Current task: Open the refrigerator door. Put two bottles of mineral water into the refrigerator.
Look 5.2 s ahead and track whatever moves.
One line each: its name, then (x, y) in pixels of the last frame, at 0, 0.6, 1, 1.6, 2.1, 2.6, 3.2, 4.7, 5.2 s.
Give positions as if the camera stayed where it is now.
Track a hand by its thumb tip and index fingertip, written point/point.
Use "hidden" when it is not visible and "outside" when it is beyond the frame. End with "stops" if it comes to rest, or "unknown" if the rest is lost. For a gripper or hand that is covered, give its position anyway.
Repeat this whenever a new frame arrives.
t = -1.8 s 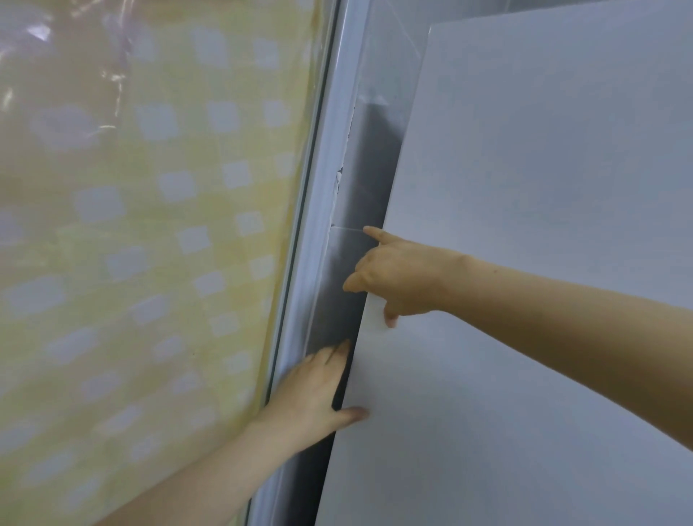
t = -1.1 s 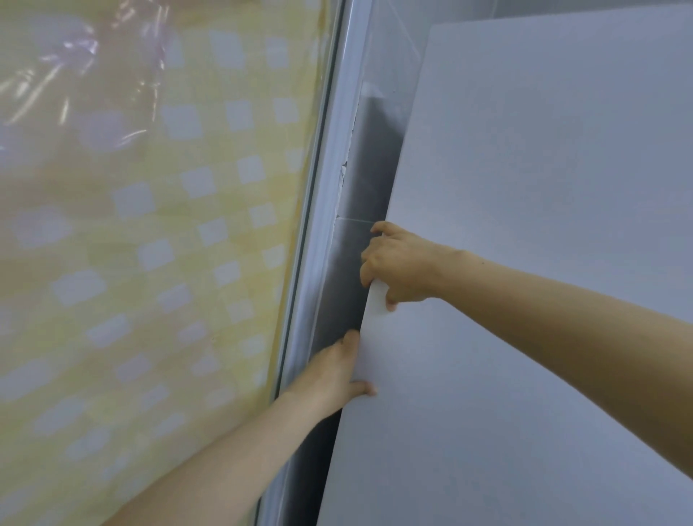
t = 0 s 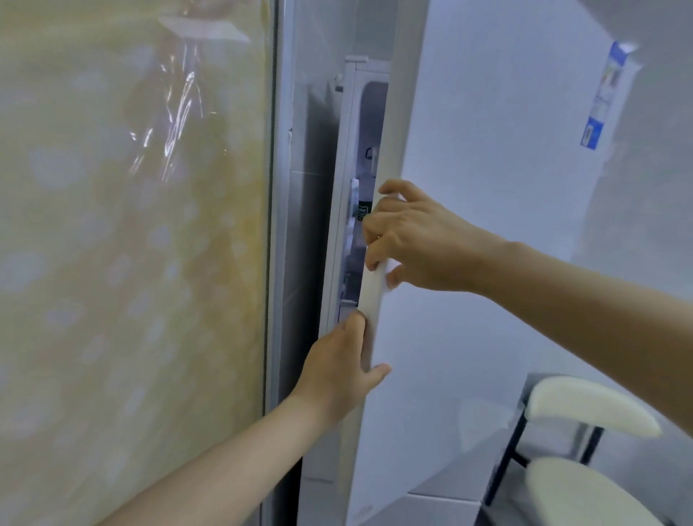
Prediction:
white refrigerator door: (476, 217) (650, 278) outside outside outside outside outside hidden hidden
left hand: (397, 360)/(370, 344) (494, 404)/(487, 363) (651, 496)/(612, 421) outside outside outside outside unknown
right hand: (388, 278)/(373, 268) (600, 393)/(582, 356) outside outside outside outside outside unknown

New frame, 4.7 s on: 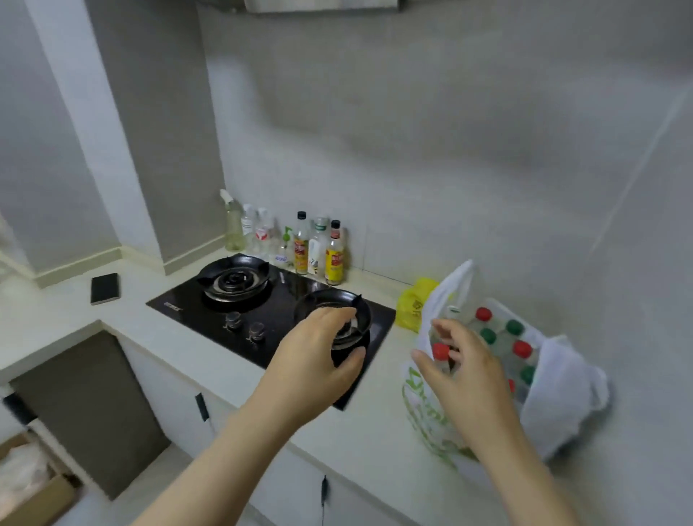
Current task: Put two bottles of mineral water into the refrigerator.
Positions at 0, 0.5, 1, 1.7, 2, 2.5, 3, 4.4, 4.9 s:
red-capped water bottle with landscape label: (442, 367) (442, 367) (442, 367) (442, 367) (436, 363) (435, 364) (433, 324) (323, 142) (207, 148)
small white-capped Wahaha water bottle: hidden (461, 396) (461, 396) (461, 396) (459, 396) (459, 398) (467, 349) (377, 138) (270, 137)
left hand: (365, 343)/(360, 301) (440, 322)/(441, 292) (444, 341)/(448, 331) (436, 369)/(434, 351) (445, 357)/(443, 347) (446, 357)/(444, 353) (452, 302)/(450, 292) (319, 52)/(327, 68) (172, 19)/(178, 52)
right hand: (414, 354)/(428, 322) (482, 351)/(496, 331) (474, 366)/(486, 348) (458, 385)/(469, 369) (452, 388)/(462, 374) (456, 393)/(461, 387) (475, 328)/(485, 322) (390, 49)/(380, 65) (261, 32)/(245, 49)

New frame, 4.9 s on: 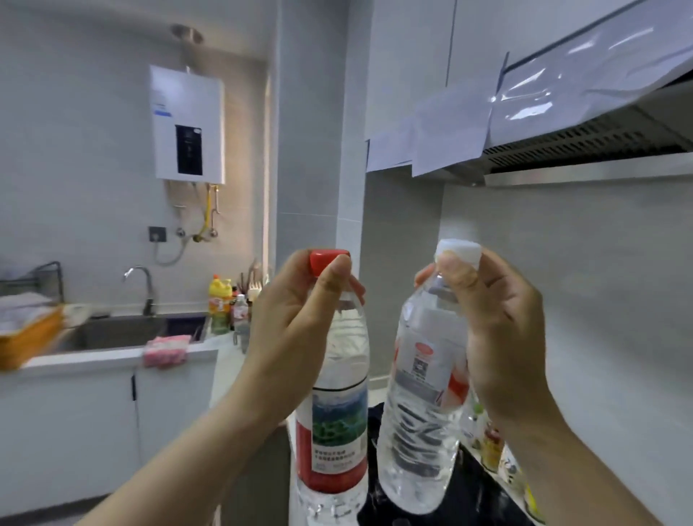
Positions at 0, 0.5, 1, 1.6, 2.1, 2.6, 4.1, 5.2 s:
red-capped water bottle with landscape label: (332, 393) outside outside hidden hidden hidden hidden hidden
small white-capped Wahaha water bottle: (427, 382) (70, 364) outside hidden hidden hidden hidden hidden
left hand: (346, 257)/(354, 274) outside unknown
right hand: (447, 260)/(429, 269) (95, 215)/(92, 222) outside unknown

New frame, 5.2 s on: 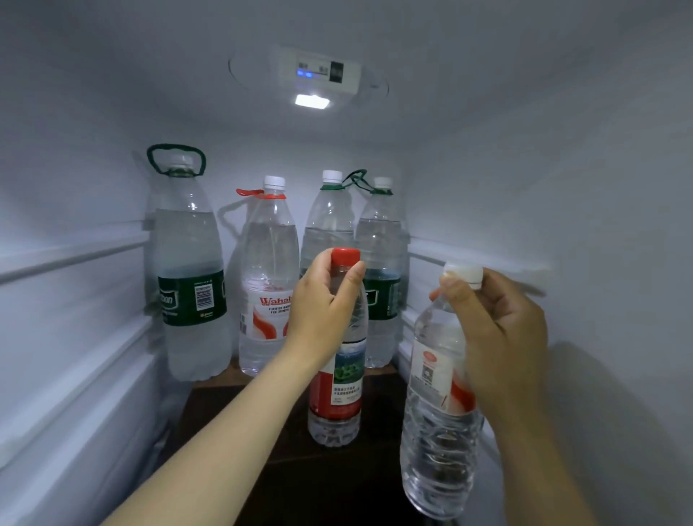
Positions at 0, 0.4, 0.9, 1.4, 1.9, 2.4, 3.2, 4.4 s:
red-capped water bottle with landscape label: (339, 356) (337, 352) (362, 340) (393, 323) stops
small white-capped Wahaha water bottle: (444, 393) (438, 394) (441, 394) (446, 395) (443, 392) (423, 400) (222, 449) (76, 524)
left hand: (362, 261)/(359, 264) (362, 341)/(335, 298) (378, 350)/(360, 314) (409, 333)/(389, 305) (413, 333)/(384, 310) (365, 371)/(350, 343) (260, 482)/(241, 420) outside/(58, 474)
right hand: (450, 271)/(441, 277) (444, 279)/(436, 286) (456, 283)/(445, 289) (463, 288)/(455, 296) (461, 287)/(454, 299) (447, 282)/(436, 286) (225, 314)/(222, 305) (68, 422)/(104, 398)

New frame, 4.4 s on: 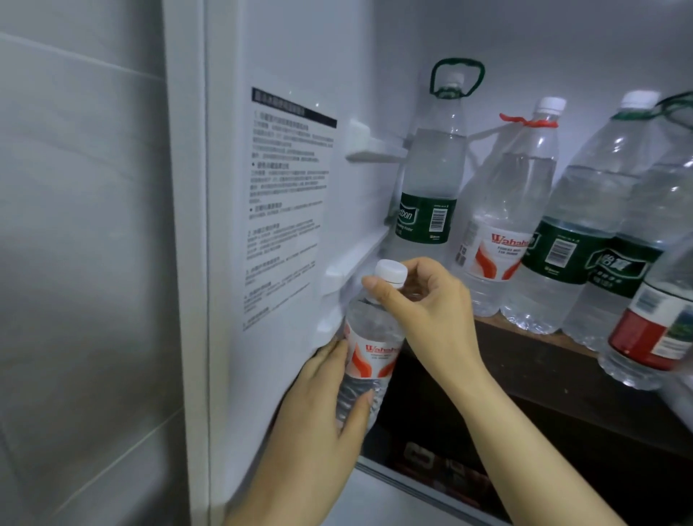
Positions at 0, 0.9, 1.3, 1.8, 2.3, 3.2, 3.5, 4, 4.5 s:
small white-capped Wahaha water bottle: (369, 349) (365, 347) (376, 322) (382, 308) (382, 303) hidden hidden hidden hidden
left hand: (376, 384)/(354, 313) (386, 412)/(369, 375) (416, 388)/(383, 344) (408, 367)/(368, 321) (409, 367)/(392, 321) outside unknown
right hand: (367, 279)/(382, 273) (361, 269)/(396, 277) (375, 252)/(402, 260) (382, 244)/(406, 248) (437, 297)/(450, 265) outside unknown

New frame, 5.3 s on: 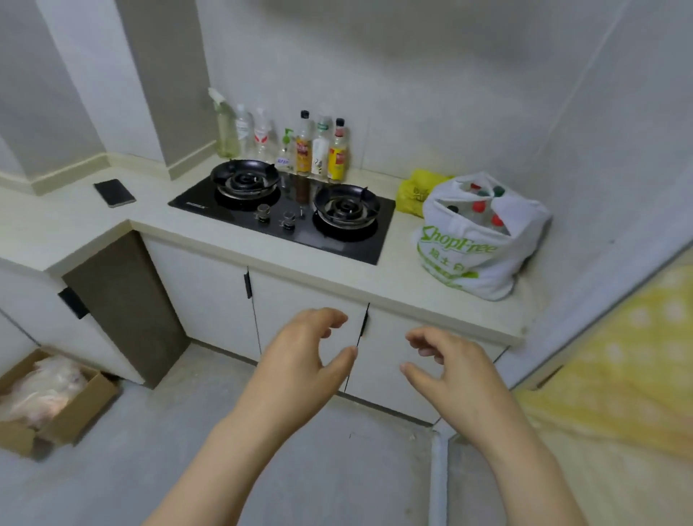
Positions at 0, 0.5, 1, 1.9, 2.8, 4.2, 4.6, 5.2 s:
red-capped water bottle with red and white label: hidden (474, 218) (474, 218) (474, 218) (474, 218) (491, 146) (481, 99) (448, 78)
red-capped water bottle with red and white label: hidden (492, 230) (492, 230) (492, 230) (492, 230) (515, 156) (511, 106) (476, 82)
left hand: (355, 339)/(351, 307) (465, 268)/(462, 246) (464, 212)/(463, 199) (482, 200)/(482, 197) (483, 199)/(478, 190) (507, 127)/(505, 126) (502, 64)/(502, 67) (460, 31)/(458, 40)
right hand: (402, 363)/(401, 336) (493, 300)/(493, 281) (486, 239)/(486, 228) (501, 218)/(500, 223) (497, 212)/(517, 205) (519, 136)/(531, 130) (536, 64)/(530, 67) (494, 31)/(486, 38)

